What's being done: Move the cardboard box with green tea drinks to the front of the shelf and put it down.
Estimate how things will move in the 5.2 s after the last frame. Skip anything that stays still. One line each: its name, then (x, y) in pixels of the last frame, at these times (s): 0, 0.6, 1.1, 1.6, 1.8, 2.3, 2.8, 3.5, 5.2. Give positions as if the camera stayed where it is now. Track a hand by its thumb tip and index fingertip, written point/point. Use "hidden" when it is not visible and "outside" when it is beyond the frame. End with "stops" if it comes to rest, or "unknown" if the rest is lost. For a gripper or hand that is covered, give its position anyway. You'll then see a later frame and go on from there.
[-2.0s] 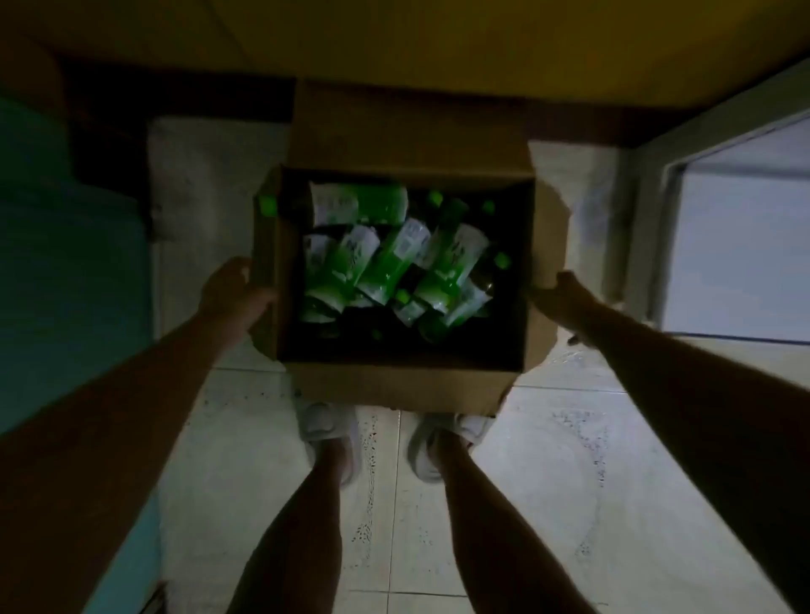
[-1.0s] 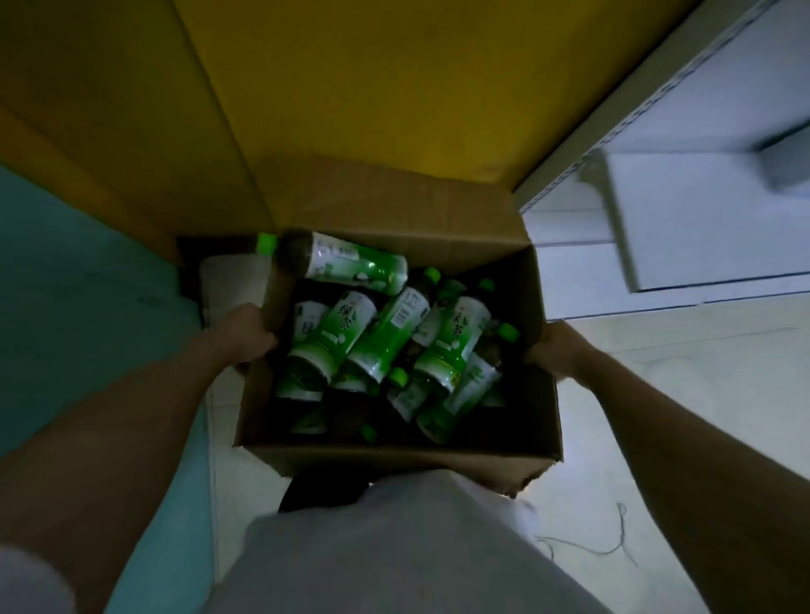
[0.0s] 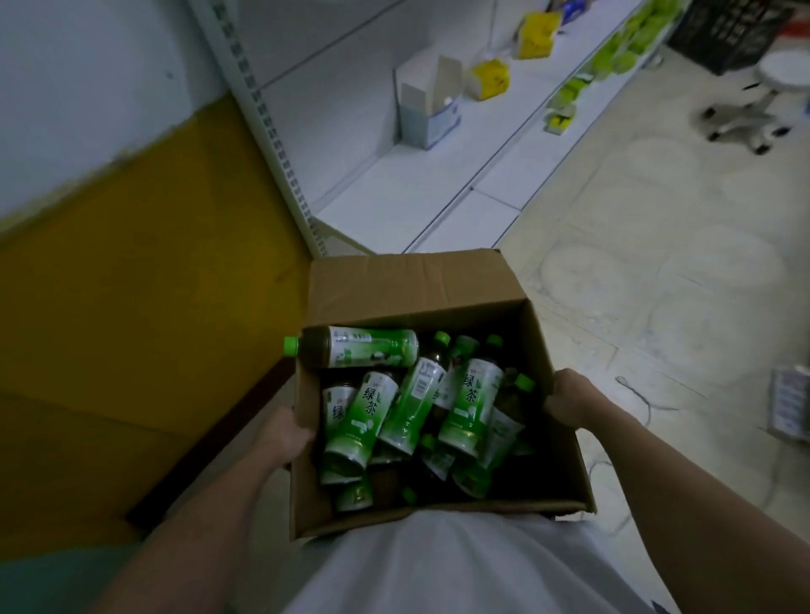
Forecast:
open cardboard box: (433, 408) (613, 291) (673, 210) (731, 133) (761, 86) (762, 40) (766, 15) outside hidden
green tea bottle: (364, 417) (568, 267) (643, 165) (719, 89) (753, 43) (747, 3) outside outside hidden
green tea bottle: (473, 403) (663, 292) (722, 204) (778, 125) (805, 79) (795, 28) (798, 2) outside hidden
green tea bottle: (416, 400) (608, 272) (676, 184) (738, 110) (767, 64) (760, 21) outside outside hidden
green tea bottle: (497, 437) (673, 332) (727, 243) (780, 161) (807, 116) (799, 60) (801, 31) outside hidden
green tea bottle: (337, 413) (546, 256) (625, 157) (702, 82) (736, 38) (730, 1) outside outside hidden
green tea bottle: (451, 380) (643, 270) (708, 189) (763, 115) (788, 69) (779, 22) (782, 1) outside hidden
left hand: (314, 435)/(313, 433) (510, 274)/(501, 279) (591, 175)/(581, 179) (666, 104)/(657, 108) (692, 66)/(683, 72) (701, 22)/(692, 30) outside outside unknown
right hand: (548, 402)/(546, 397) (752, 302)/(751, 299) (809, 204)/(808, 208) outside outside outside outside outside unknown

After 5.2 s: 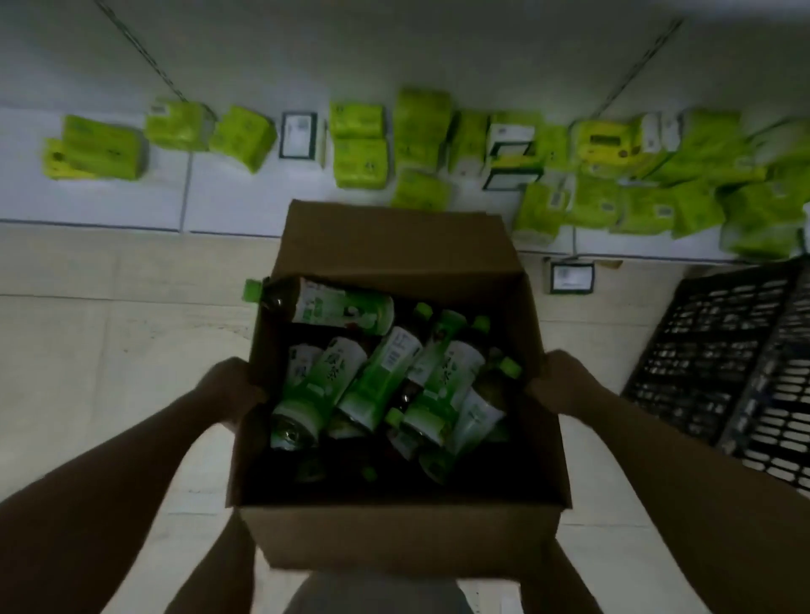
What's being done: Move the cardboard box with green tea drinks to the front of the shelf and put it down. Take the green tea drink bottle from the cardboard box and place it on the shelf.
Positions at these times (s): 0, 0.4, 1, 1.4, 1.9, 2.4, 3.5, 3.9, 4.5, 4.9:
green tea bottle: hidden (352, 333) (355, 333) (355, 333) (355, 333) (362, 318) (320, 293) (273, 244) hidden outside
green tea bottle: hidden (431, 334) (432, 326) (432, 326) (432, 326) (438, 313) (405, 279) (357, 242) outside outside
green tea bottle: hidden (449, 355) (460, 331) (460, 331) (460, 331) (460, 331) (460, 331) hidden hidden hidden

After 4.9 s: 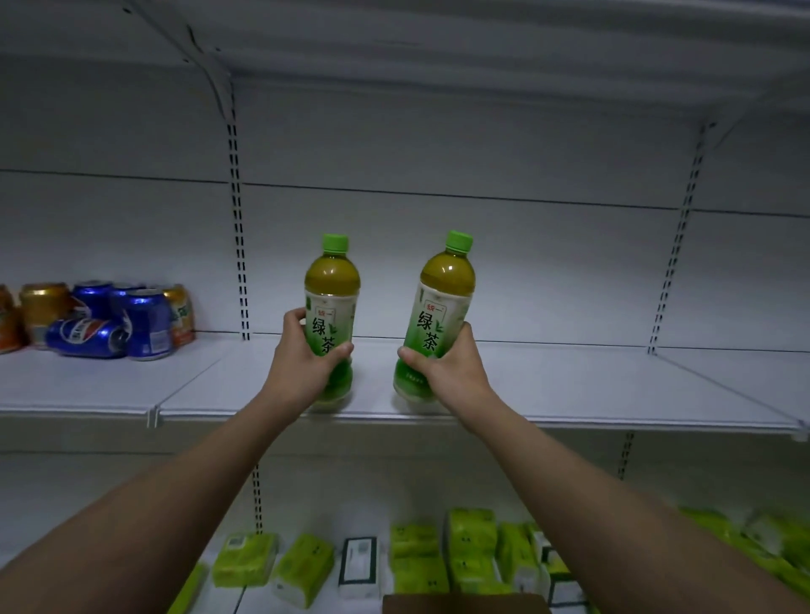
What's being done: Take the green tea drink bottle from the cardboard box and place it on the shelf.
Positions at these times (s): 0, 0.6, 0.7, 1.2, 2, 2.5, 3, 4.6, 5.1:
green tea bottle: (330, 320) (322, 314) (317, 310) (307, 297) stops
green tea bottle: (435, 318) (391, 317) (387, 314) (364, 300) (352, 295) (345, 293) stops
left hand: (351, 343)/(316, 307) (335, 334)/(313, 306) (330, 329)/(310, 304) (324, 314)/(295, 294) (328, 335)/(295, 306) (334, 336)/(287, 308) (329, 349)/(313, 344) outside outside
right hand: (398, 348)/(434, 323) (370, 346)/(387, 330) (364, 343)/(382, 327) (340, 327)/(367, 315) (335, 343)/(352, 313) (332, 343)/(354, 319) (387, 348)/(384, 357) outside outside

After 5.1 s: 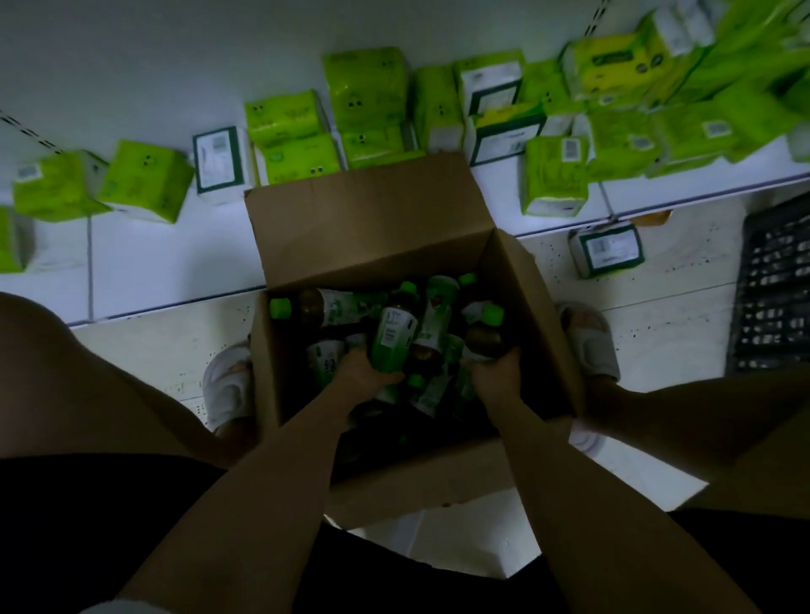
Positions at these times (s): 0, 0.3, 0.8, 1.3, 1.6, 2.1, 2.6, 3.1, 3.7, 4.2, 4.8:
green tea bottle: (395, 334) (388, 340) (358, 380) (177, 376) hidden hidden hidden hidden hidden hidden hidden
green tea bottle: (480, 351) (475, 351) (444, 405) (424, 420) hidden hidden hidden hidden hidden hidden hidden
left hand: (406, 376)/(385, 358) (411, 383)/(399, 362) (364, 422)/(370, 330) (245, 363)/(318, 307) unknown
right hand: (466, 359)/(492, 348) (457, 346)/(480, 329) (461, 325)/(409, 336) (385, 292)/(360, 257) unknown

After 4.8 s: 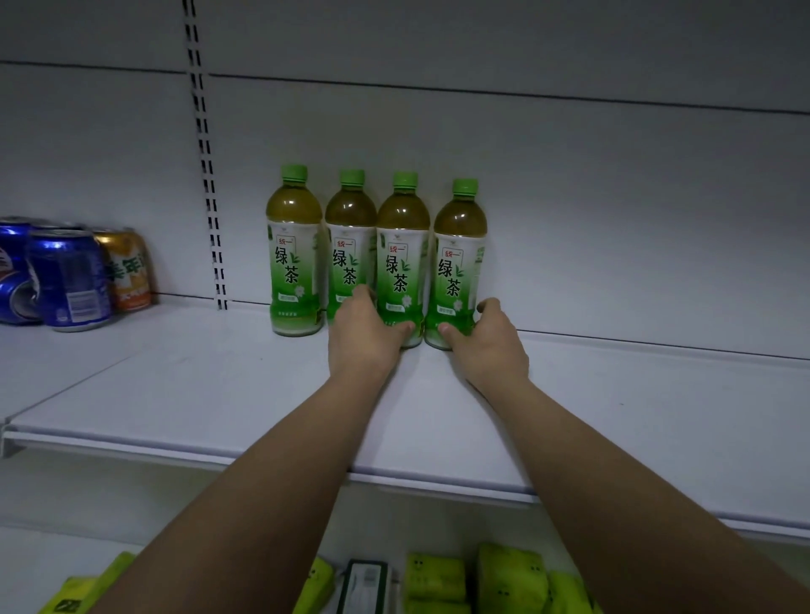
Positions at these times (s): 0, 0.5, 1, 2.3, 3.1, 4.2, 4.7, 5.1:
green tea bottle: outside outside outside outside outside hidden hidden (626, 347)
left hand: (411, 322)/(377, 299) (417, 371)/(393, 363) outside outside outside outside/(452, 607) (595, 329)/(459, 254) (549, 314)/(476, 260)
right hand: (442, 323)/(471, 314) (513, 374)/(514, 391) outside outside outside outside/(752, 612) outside/(730, 234) (681, 223)/(657, 242)

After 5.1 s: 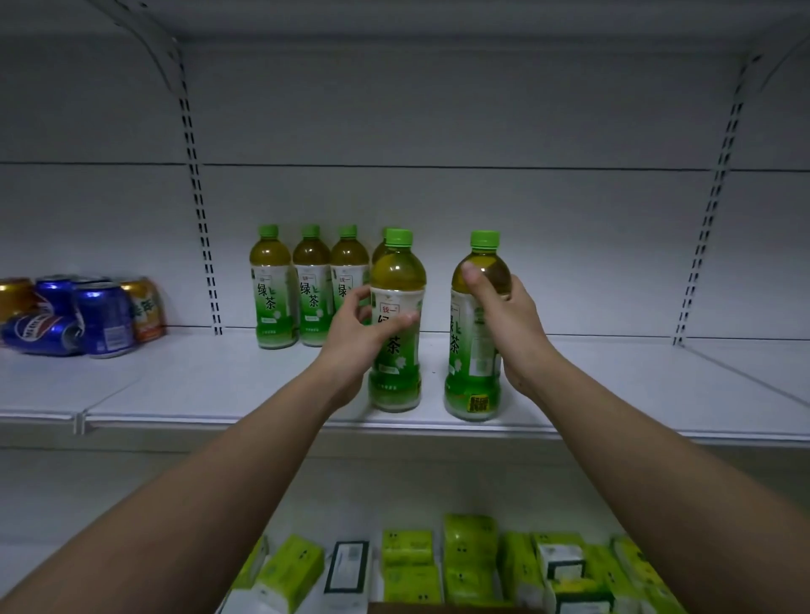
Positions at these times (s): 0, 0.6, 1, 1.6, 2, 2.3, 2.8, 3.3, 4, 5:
green tea bottle: (396, 320) (397, 321) (414, 312) (428, 294) (426, 290) (426, 290) (426, 290) (426, 289) (427, 291) hidden
green tea bottle: (477, 325) (480, 326) (480, 316) (467, 297) (464, 291) (466, 290) (462, 288) (460, 288) (461, 289) hidden
left hand: (417, 314)/(383, 285) (409, 382)/(379, 331) (424, 370)/(394, 338) (434, 339)/(413, 322) (433, 333)/(407, 316) (434, 333)/(409, 317) (434, 333)/(407, 316) (433, 333)/(409, 322) (424, 349)/(404, 333) outside
right hand: (466, 261)/(472, 269) (458, 368)/(481, 330) (463, 352)/(480, 322) (454, 327)/(469, 307) (455, 334)/(468, 307) (459, 336)/(484, 321) (467, 343)/(459, 335) (468, 339)/(469, 319) (456, 359)/(461, 342) outside

